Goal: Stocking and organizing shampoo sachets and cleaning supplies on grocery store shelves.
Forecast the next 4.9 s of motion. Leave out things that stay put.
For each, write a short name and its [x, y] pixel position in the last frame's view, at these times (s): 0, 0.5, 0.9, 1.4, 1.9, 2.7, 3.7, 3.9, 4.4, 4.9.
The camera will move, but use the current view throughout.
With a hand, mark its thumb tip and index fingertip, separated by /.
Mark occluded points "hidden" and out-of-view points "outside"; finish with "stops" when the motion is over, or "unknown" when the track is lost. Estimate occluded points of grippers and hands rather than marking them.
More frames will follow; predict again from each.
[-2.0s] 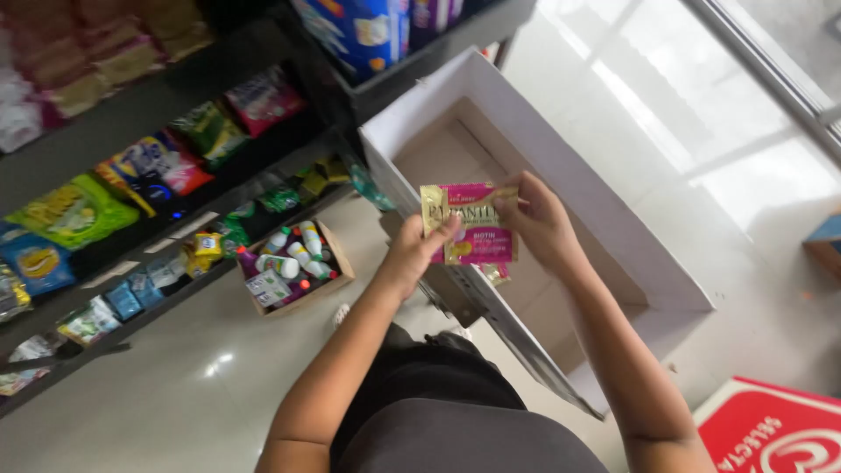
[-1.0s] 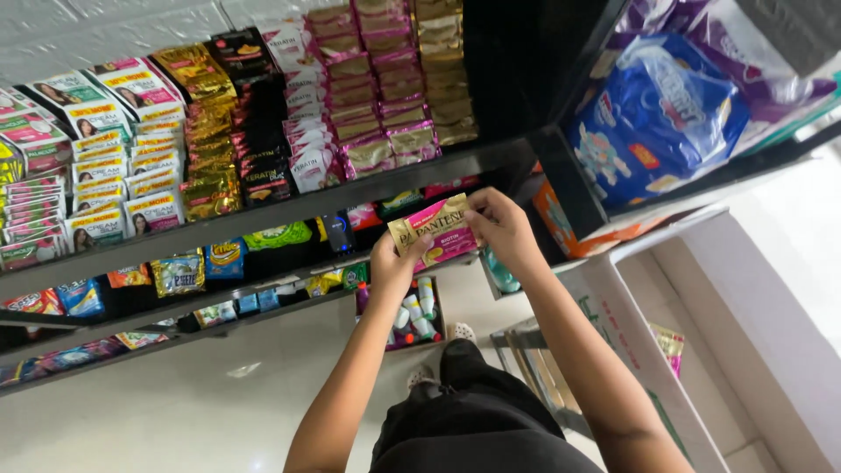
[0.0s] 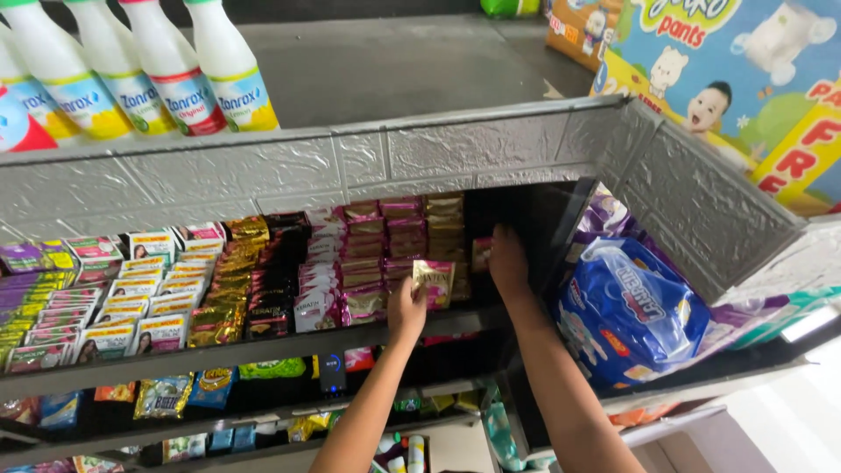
pink and gold Pantene sachets: [432, 282] [432, 274] [482, 266] [487, 269] [515, 244] stops
pink and gold Pantene sachets: hidden hidden hidden hidden hidden outside outside outside [528, 395] [470, 328]
left hand: [426, 283]/[415, 281] [425, 278]/[417, 273] [478, 267]/[463, 248] [476, 274]/[472, 255] [471, 307]/[479, 300] outside outside outside/[699, 471] [504, 396]/[498, 375] [461, 341]/[449, 325]
right hand: [498, 242]/[497, 227] [482, 279]/[479, 259] [481, 296]/[487, 271] [479, 290]/[486, 275] [496, 308]/[498, 291] outside outside outside/[723, 470] [542, 371]/[541, 352] [502, 302]/[506, 296]

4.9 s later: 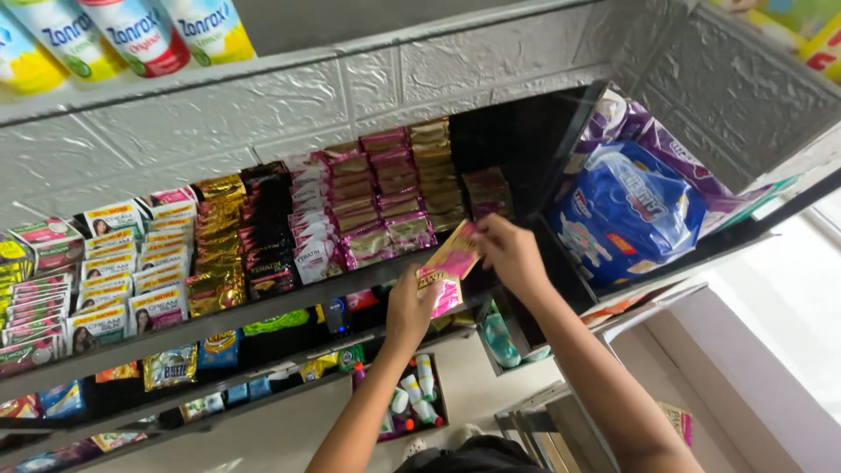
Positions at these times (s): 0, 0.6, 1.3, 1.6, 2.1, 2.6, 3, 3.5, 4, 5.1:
pink and gold Pantene sachets: [447, 269] [434, 259] [438, 249] [437, 227] [458, 192] [480, 184] stops
bunch of pink and gold Pantene sachets: [675, 423] [675, 423] [675, 423] [675, 423] [675, 423] [675, 423] [675, 423] [675, 423] [675, 423] [694, 460]
left hand: [440, 282]/[425, 269] [430, 258]/[413, 243] [433, 250]/[414, 235] [432, 231]/[419, 228] [460, 210]/[444, 182] [461, 224]/[466, 216] [495, 266]/[503, 253] [651, 368]/[667, 355] [728, 400]/[731, 388] [707, 395]/[730, 381]
right hand: [474, 239]/[478, 233] [481, 202]/[473, 183] [470, 198]/[460, 181] [461, 210]/[456, 195] [472, 227]/[467, 219] [469, 223]/[470, 220] [518, 276]/[510, 259] [729, 402]/[720, 389] [694, 415]/[691, 411] [699, 437]/[692, 421]

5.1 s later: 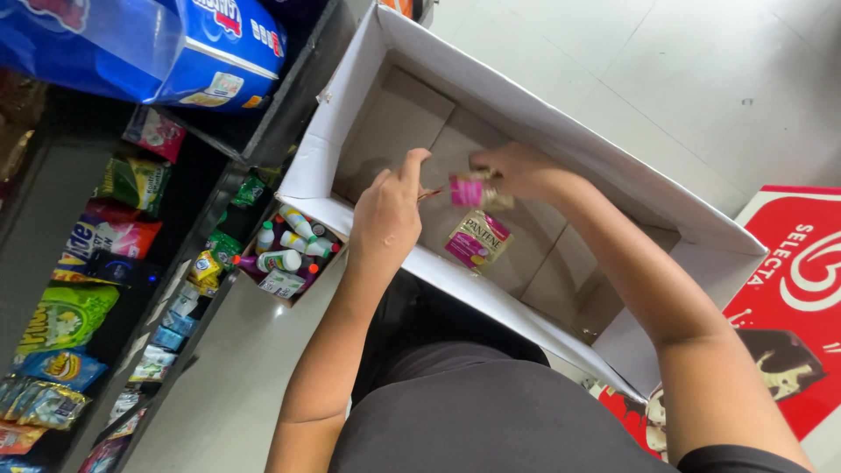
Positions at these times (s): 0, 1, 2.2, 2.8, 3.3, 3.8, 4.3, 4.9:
bunch of pink and gold Pantene sachets: [478, 217] [426, 193] [150, 277] [137, 255] [139, 234] [112, 214] [124, 224] [126, 226]
single pink and gold Pantene sachet: hidden hidden [118, 252] [141, 86] [115, 77] [82, 103] hidden hidden
single pink and gold Pantene sachet: hidden hidden hidden hidden hidden hidden [108, 91] [137, 77]
left hand: [414, 186]/[424, 156] [400, 210]/[396, 201] [141, 289]/[142, 266] [120, 263]/[118, 247] [119, 241]/[123, 229] [93, 221]/[79, 218] [124, 233]/[110, 232] [126, 234]/[114, 232]
right hand: [483, 187]/[475, 174] [443, 196]/[435, 184] [149, 222]/[145, 207] [150, 83]/[104, 28] [129, 120]/[133, 101] [146, 206]/[103, 151] [93, 62]/[67, 56] [130, 100]/[99, 68]

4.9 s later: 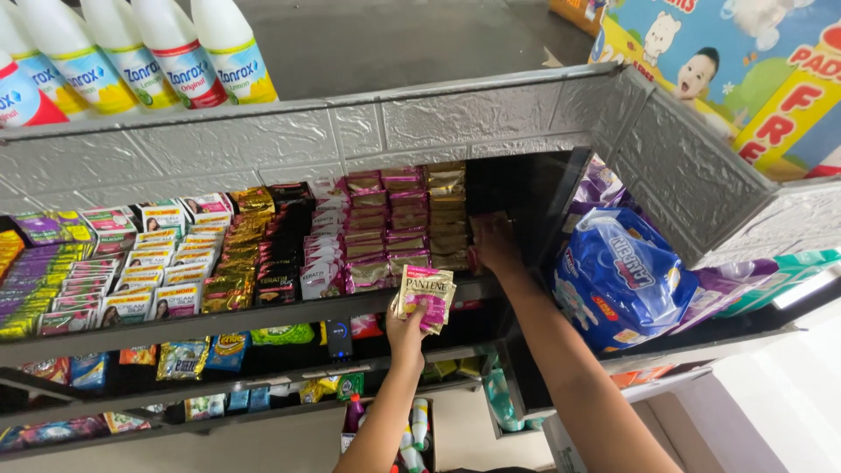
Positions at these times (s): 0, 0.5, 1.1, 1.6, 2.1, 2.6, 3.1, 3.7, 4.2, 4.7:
bunch of pink and gold Pantene sachets: [426, 297] [425, 296] [428, 295] [426, 293] [426, 299] [427, 300] [425, 299] [431, 300] [429, 277] [425, 291]
single pink and gold Pantene sachet: [489, 239] [491, 244] [491, 241] [487, 243] [484, 249] [486, 246] [482, 245] [474, 261] [487, 250] [483, 244]
left hand: [424, 301]/[414, 291] [424, 301]/[415, 291] [426, 300]/[415, 291] [423, 298]/[411, 291] [423, 304]/[412, 295] [424, 305]/[411, 297] [424, 304]/[412, 294] [427, 306]/[422, 299] [417, 280]/[409, 279] [415, 289]/[404, 283]
right hand: [473, 242]/[478, 221] [475, 236]/[477, 222] [472, 248]/[479, 229] [479, 282]/[471, 252] [493, 252]/[486, 226] [481, 260]/[476, 245] [487, 249]/[479, 241] [469, 249]/[465, 244] [485, 245]/[476, 240] [480, 250]/[485, 235]

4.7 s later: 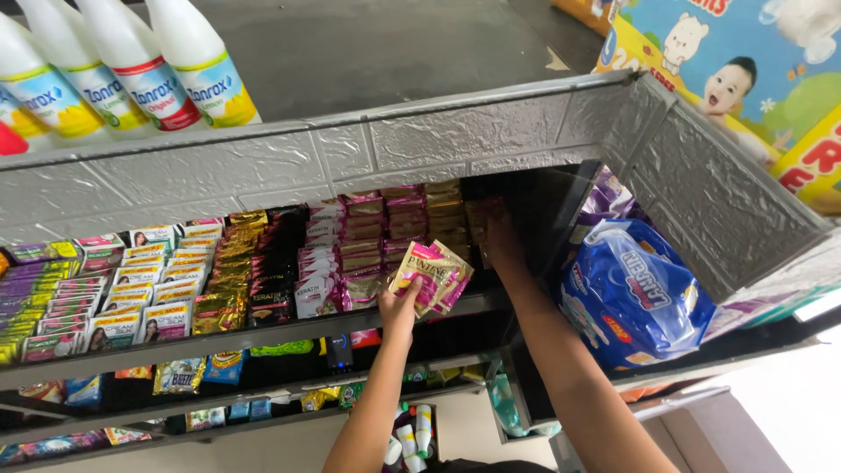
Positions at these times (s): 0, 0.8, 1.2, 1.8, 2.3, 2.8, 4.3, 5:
bunch of pink and gold Pantene sachets: [431, 279] [428, 276] [420, 276] [419, 264] [421, 266] [419, 264] [419, 264] [428, 267]
single pink and gold Pantene sachet: hidden hidden [457, 242] [490, 232] [492, 235] [497, 239] [493, 235] hidden
right hand: [484, 235]/[490, 219] [453, 263]/[439, 252] [463, 240]/[464, 241] [491, 225]/[491, 217] [474, 246]/[476, 234] [475, 256]/[484, 234] [471, 241]/[475, 236] [488, 215]/[479, 204]

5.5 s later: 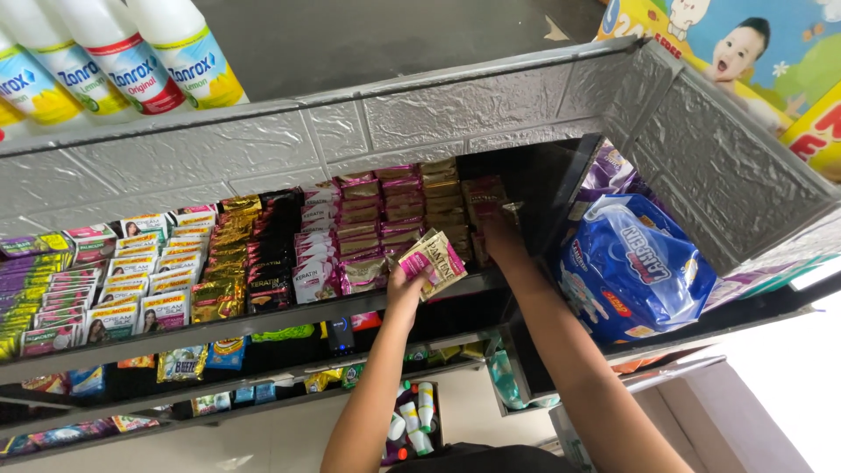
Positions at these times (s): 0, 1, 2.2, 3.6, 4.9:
bunch of pink and gold Pantene sachets: [432, 263] [431, 264] [425, 259] [478, 233] [510, 217]
left hand: [431, 266]/[427, 262] [428, 268]/[422, 262] [415, 263]/[414, 254] [464, 258]/[460, 235] [477, 278]/[477, 267]
right hand: [490, 236]/[486, 229] [476, 230]/[474, 208] [487, 221]/[478, 201] [466, 223]/[466, 227] [520, 270]/[522, 251]

